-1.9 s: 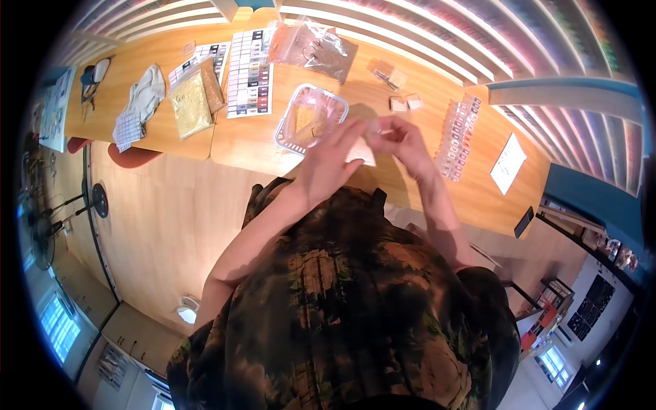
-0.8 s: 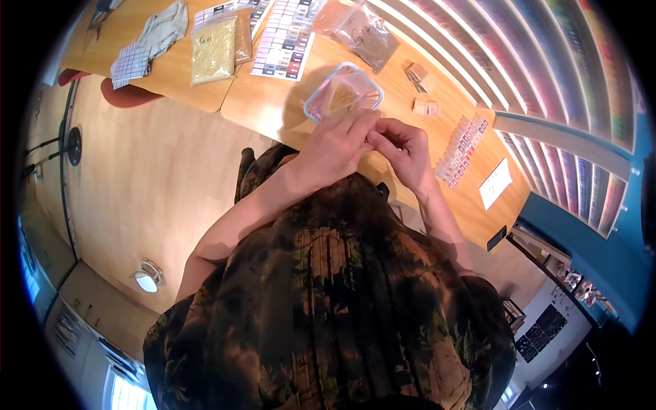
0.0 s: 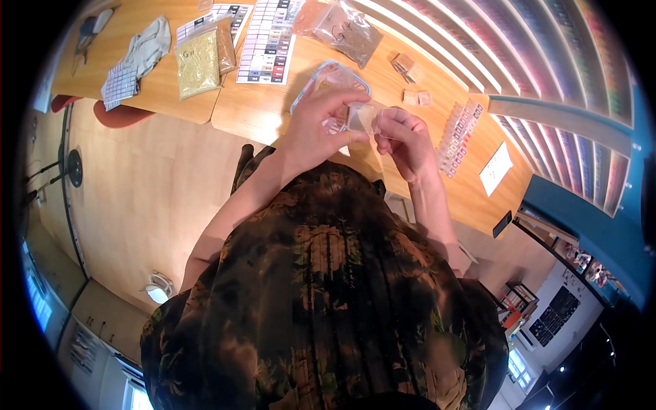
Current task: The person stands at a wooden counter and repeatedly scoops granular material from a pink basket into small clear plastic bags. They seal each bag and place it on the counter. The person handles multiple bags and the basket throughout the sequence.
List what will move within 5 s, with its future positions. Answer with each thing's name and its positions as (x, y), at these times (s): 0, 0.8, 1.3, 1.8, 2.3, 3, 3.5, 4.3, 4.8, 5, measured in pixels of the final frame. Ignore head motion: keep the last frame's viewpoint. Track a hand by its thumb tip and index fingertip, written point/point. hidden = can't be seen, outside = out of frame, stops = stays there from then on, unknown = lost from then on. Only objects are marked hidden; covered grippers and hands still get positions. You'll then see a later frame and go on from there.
clear zip bag of gold beads: (330, 86) (327, 94) (329, 97) (334, 101) (334, 103) (336, 101) (332, 95) stops
small clear plastic box: (361, 118) (331, 98) (334, 102) (344, 106) (354, 107) (347, 100) (370, 117) (413, 94) stops
small clear plastic box: (424, 98) (424, 98) (424, 98) (424, 98) (424, 98) (424, 98) (424, 98) (425, 98) (389, 134) (382, 132)
left hand: (363, 135)/(363, 101) (330, 113)/(327, 113) (332, 114)/(331, 115) (335, 113)/(331, 115) (342, 115)/(326, 97) (352, 113)/(341, 89) (358, 117)/(350, 108) (338, 128)/(336, 120) (383, 148)/(399, 119) (372, 147)/(389, 126)
right hand: (383, 120)/(379, 118) (337, 102)/(343, 99) (340, 108)/(344, 109) (357, 105)/(360, 109) (372, 111)/(371, 112) (355, 111)/(357, 94) (362, 129)/(377, 111) (419, 110)/(425, 93) (384, 143)/(385, 117) (379, 140)/(377, 126)

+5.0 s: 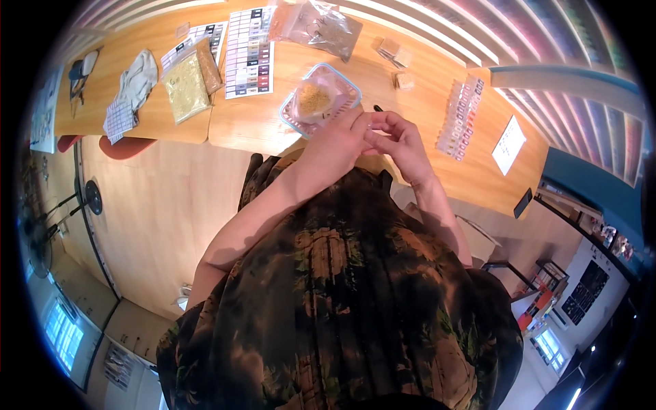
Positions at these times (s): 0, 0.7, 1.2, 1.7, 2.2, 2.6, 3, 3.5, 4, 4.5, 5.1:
small clear plastic box: (364, 127) (341, 123) (320, 91) (323, 103) (333, 101) (335, 98) (333, 94) (331, 87) (326, 79) (315, 77) (320, 82)
left hand: (362, 143)/(375, 118) (344, 140)/(342, 104) (300, 124)/(294, 109) (317, 120)/(314, 105) (309, 120)/(303, 105) (334, 117)/(327, 88) (334, 108)/(325, 89) (326, 90)/(322, 81) (315, 84)/(312, 73) (305, 82)/(302, 70) (316, 101)/(311, 73)
right hand: (367, 135)/(365, 120) (365, 124)/(358, 118) (326, 95)/(329, 90) (330, 103)/(336, 102) (348, 101)/(350, 102) (353, 97)/(350, 96) (338, 110)/(338, 90) (334, 106)/(341, 80) (339, 95)/(337, 70) (322, 91)/(331, 66) (318, 101)/(335, 76)

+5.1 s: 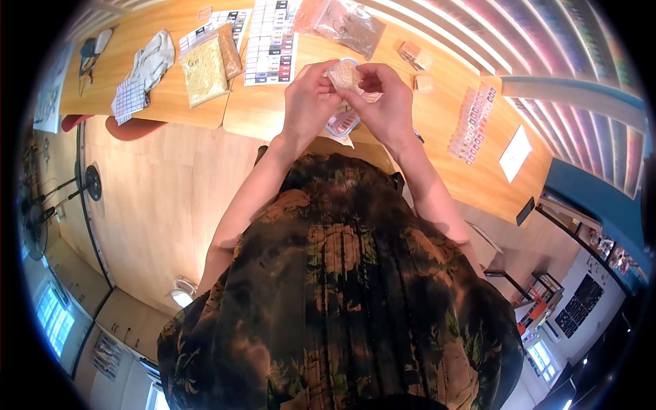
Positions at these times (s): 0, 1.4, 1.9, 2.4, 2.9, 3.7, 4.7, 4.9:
clear zip bag of gold beads: (337, 97) (348, 93) (339, 92) (336, 93) (333, 92) (336, 93) (336, 92) (339, 82)
small clear plastic box: (423, 81) (423, 81) (423, 83) (425, 62) stops
small clear plastic box: (343, 76) (421, 82) (423, 80) (426, 59) stops
small clear plastic box: (421, 84) (421, 84) (422, 86) (423, 65) stops
left hand: (340, 93)/(337, 65) (354, 89)/(344, 76) (318, 97)/(313, 87) (328, 116)/(317, 102) (313, 100)/(305, 92) (310, 132)/(308, 129) (325, 82)/(330, 73) (326, 74)/(341, 62)
right hand: (344, 93)/(362, 70) (425, 90)/(444, 90) (415, 89)/(435, 84) (430, 79)/(440, 65) (375, 116)/(378, 116) (361, 149)/(363, 147) (345, 112)/(342, 126) (343, 113)/(338, 118)

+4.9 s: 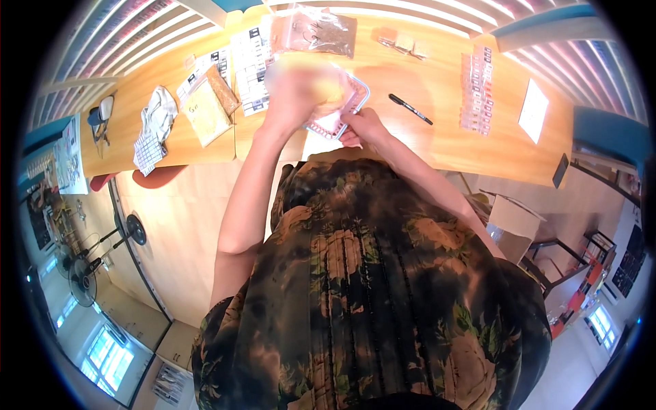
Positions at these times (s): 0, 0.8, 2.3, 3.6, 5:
pink basket with blue rim: (333, 101) (362, 107) (391, 37) (420, 36) (405, 71)
clear zip bag of gold beads: (324, 90) (298, 88) (293, 87) stops
left hand: (308, 87)/(319, 71) (275, 88)/(278, 69) (348, 47)/(369, 44) (349, 51)/(368, 50) (254, 64)/(244, 50)
right hand: (342, 117)/(340, 123) (375, 122)/(371, 128) (420, 61)/(424, 61) (438, 59)/(430, 62) (420, 91)/(413, 98)

